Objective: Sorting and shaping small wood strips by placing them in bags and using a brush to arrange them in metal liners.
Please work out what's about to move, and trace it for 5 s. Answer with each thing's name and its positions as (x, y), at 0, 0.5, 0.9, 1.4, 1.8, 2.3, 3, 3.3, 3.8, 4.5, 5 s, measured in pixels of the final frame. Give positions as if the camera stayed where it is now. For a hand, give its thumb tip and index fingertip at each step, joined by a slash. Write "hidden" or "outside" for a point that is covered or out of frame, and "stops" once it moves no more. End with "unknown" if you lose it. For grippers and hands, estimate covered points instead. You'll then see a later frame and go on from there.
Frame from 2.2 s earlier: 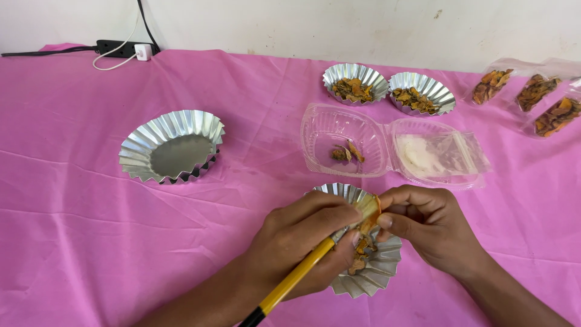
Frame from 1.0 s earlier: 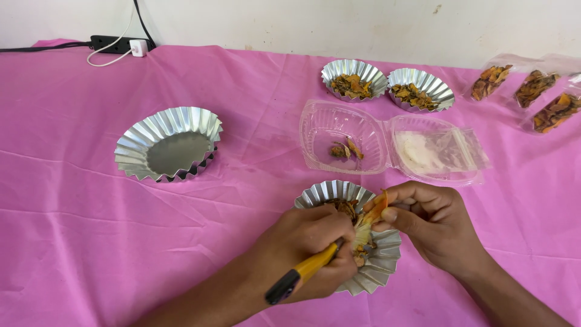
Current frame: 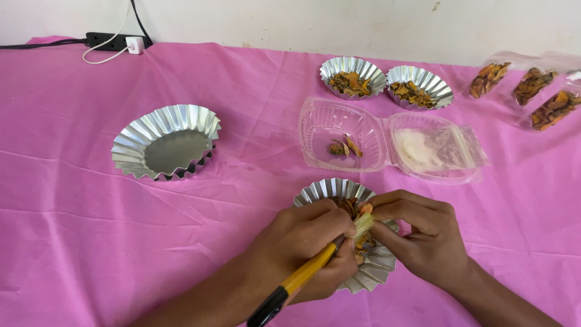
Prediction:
yellow-handled paintbrush: (309, 270) (323, 269) (314, 268) (312, 267) (316, 269) (297, 268) (309, 260) (299, 260) (318, 262) (331, 269) (316, 267)
long bright orange wood strip: (367, 209) (362, 201) (401, 165) (341, 147) stops
small brown wood strip: hidden hidden hidden hidden hidden (368, 214) (360, 195) (365, 195) (352, 198) (355, 199) (358, 204)
left hand: (336, 238)/(345, 237) (338, 237)/(334, 240) (333, 234)/(333, 228) (335, 225)/(342, 219) (340, 226)/(345, 223) (332, 228)/(343, 223) (346, 227)/(355, 213) (340, 221)/(346, 208) (329, 237)/(331, 236) (345, 246)/(340, 241) (332, 230)/(329, 237)
right hand: (365, 223)/(368, 217) (368, 213)/(361, 207) (408, 172)/(401, 172) (371, 203)/(363, 185) (347, 249)/(354, 248) (372, 217)/(362, 206) (370, 215)/(363, 197) (366, 218)/(358, 194) (371, 212)/(362, 197) (373, 206)/(365, 197) (371, 207)/(366, 195)

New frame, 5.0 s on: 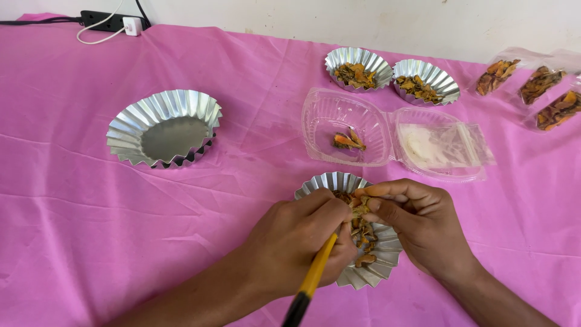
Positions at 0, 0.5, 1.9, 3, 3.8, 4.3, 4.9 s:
yellow-handled paintbrush: (319, 264) (300, 265) (294, 254) (298, 256) (297, 270) stops
small brown wood strip: (365, 201) (367, 205) (455, 140) (365, 123) stops
left hand: (335, 227)/(333, 233) (328, 229)/(338, 228) (321, 224)/(329, 224) (329, 220)/(341, 219) (344, 226)/(355, 219) (328, 228)/(342, 230) (337, 227)/(354, 224)
right hand: (374, 203)/(369, 191) (373, 218)/(373, 209) (468, 141)/(460, 133) (349, 237)/(360, 234) (375, 226)/(357, 196) (374, 230)/(356, 206) (366, 225)/(369, 209)

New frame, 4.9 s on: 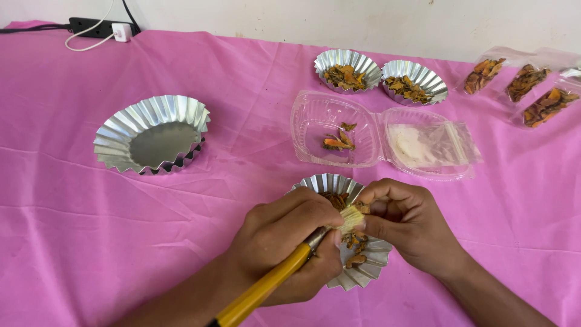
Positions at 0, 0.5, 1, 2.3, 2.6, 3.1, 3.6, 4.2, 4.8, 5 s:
yellow-handled paintbrush: (279, 275) (282, 270) (272, 265) (267, 254) (272, 255) (271, 247) (287, 239) (274, 244) (286, 243) (286, 239)
curled brown wood strip: (361, 211) (363, 207) (357, 202) (359, 216) (358, 206) (355, 211) (356, 158) (321, 156) stops
left hand: (321, 231)/(336, 227) (338, 230)/(346, 215) (336, 228)/(346, 219) (332, 220)/(340, 215) (330, 218)/(337, 215) (327, 212)/(332, 208) (320, 218)/(325, 219) (312, 197)/(320, 197) (311, 201)/(320, 202) (311, 203)/(318, 204)
right hand: (354, 227)/(356, 210) (363, 225)/(352, 193) (360, 224)/(349, 197) (357, 233)/(345, 208) (350, 220)/(348, 199) (361, 220)/(352, 195) (357, 166)/(352, 150) (341, 231)/(326, 229) (341, 215)/(349, 211) (340, 212)/(347, 212)

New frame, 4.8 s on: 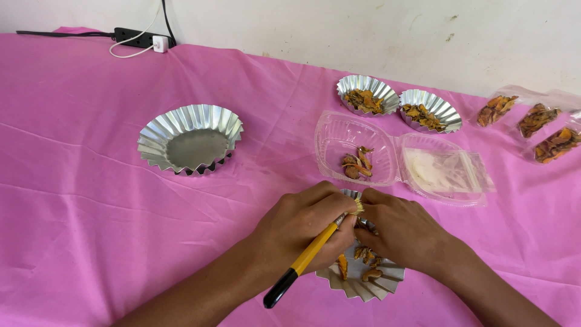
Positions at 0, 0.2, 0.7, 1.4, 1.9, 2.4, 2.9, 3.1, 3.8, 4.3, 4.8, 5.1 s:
yellow-handled paintbrush: (314, 248) (314, 244) (310, 246) (311, 257) (313, 252) (329, 252) (334, 254) (309, 249) (295, 241) (307, 245) (307, 247) (311, 245)
dark brown wood strip: hidden hidden (368, 225) (379, 225) (384, 222) (382, 219) (379, 218) (380, 223) (381, 239) (384, 173) (348, 163) (348, 163)
left hand: (340, 212)/(349, 213) (340, 213)/(348, 214) (351, 218)/(359, 214) (368, 230)/(373, 224) (355, 230)/(363, 225) (347, 234)/(354, 238) (343, 239)/(349, 242) (354, 229)/(365, 224) (358, 234)/(368, 231) (342, 219)/(352, 217) (336, 204)/(345, 207) (336, 209)/(348, 209)
right hand: (359, 231)/(365, 227) (357, 227)/(364, 228) (369, 227)/(358, 217) (378, 238)/(369, 201) (382, 239)/(379, 213) (385, 237)/(381, 207) (381, 238)/(377, 209) (383, 234)/(377, 214) (387, 243)/(378, 228) (386, 184)/(384, 178) (358, 236)/(345, 226) (348, 257)/(345, 257)

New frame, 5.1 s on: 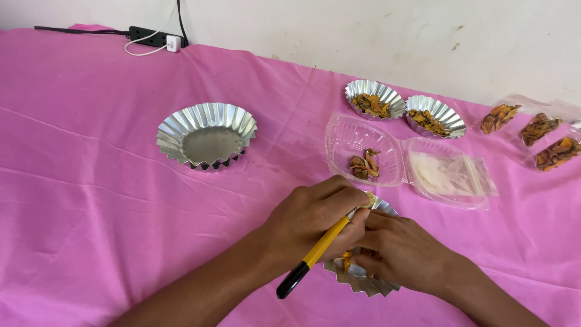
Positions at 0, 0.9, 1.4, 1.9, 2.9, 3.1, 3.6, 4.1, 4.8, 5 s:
yellow-handled paintbrush: (326, 240) (328, 242) (332, 246) (332, 247) (331, 245) (332, 246) (329, 257) (327, 262) (337, 258) (340, 249)
wide yellow-orange wood strip: hidden hidden hidden hidden (381, 233) (386, 235) (397, 236) (400, 239) (398, 226) (397, 227)
left hand: (350, 207)/(362, 207) (357, 213)/(367, 213) (353, 217)/(357, 223) (356, 219)/(364, 221) (370, 225)/(378, 217) (372, 227)/(381, 219) (377, 235)/(389, 232) (383, 238)/(390, 235) (379, 233)/(386, 223) (369, 238)/(376, 236)
right hand: (356, 256)/(353, 256) (368, 232)/(371, 230) (365, 236)/(371, 235) (372, 232)/(372, 232) (379, 244)/(374, 229) (392, 239)/(382, 223) (401, 239)/(389, 222) (402, 242)/(393, 228) (404, 237)/(399, 226) (401, 241)/(399, 225)

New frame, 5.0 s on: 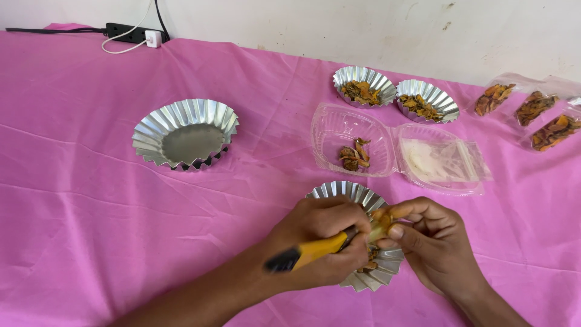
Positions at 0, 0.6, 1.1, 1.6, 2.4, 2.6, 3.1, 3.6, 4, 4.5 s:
yellow-handled paintbrush: (324, 246) (330, 250) (316, 248) (316, 246) (311, 254) (313, 251) (319, 252) (307, 250) (324, 249) (304, 249)
wide yellow-orange wood strip: (384, 219) (380, 221) (365, 155) stops
left hand: (354, 233)/(360, 231) (360, 233)/(366, 235) (343, 212)/(354, 211) (348, 210)/(352, 211) (355, 223)/(364, 221) (354, 228)/(363, 227) (354, 227)/(356, 229) (363, 224)/(369, 217) (353, 234)/(355, 231) (359, 226)/(365, 223)
right hand: (391, 232)/(388, 216) (392, 230)/(386, 212) (366, 159)/(372, 138) (349, 243)/(356, 245) (378, 228)/(373, 224) (373, 234)/(363, 211) (370, 230)/(359, 208) (368, 230)/(355, 209) (369, 231)/(357, 210) (370, 229)/(361, 206)

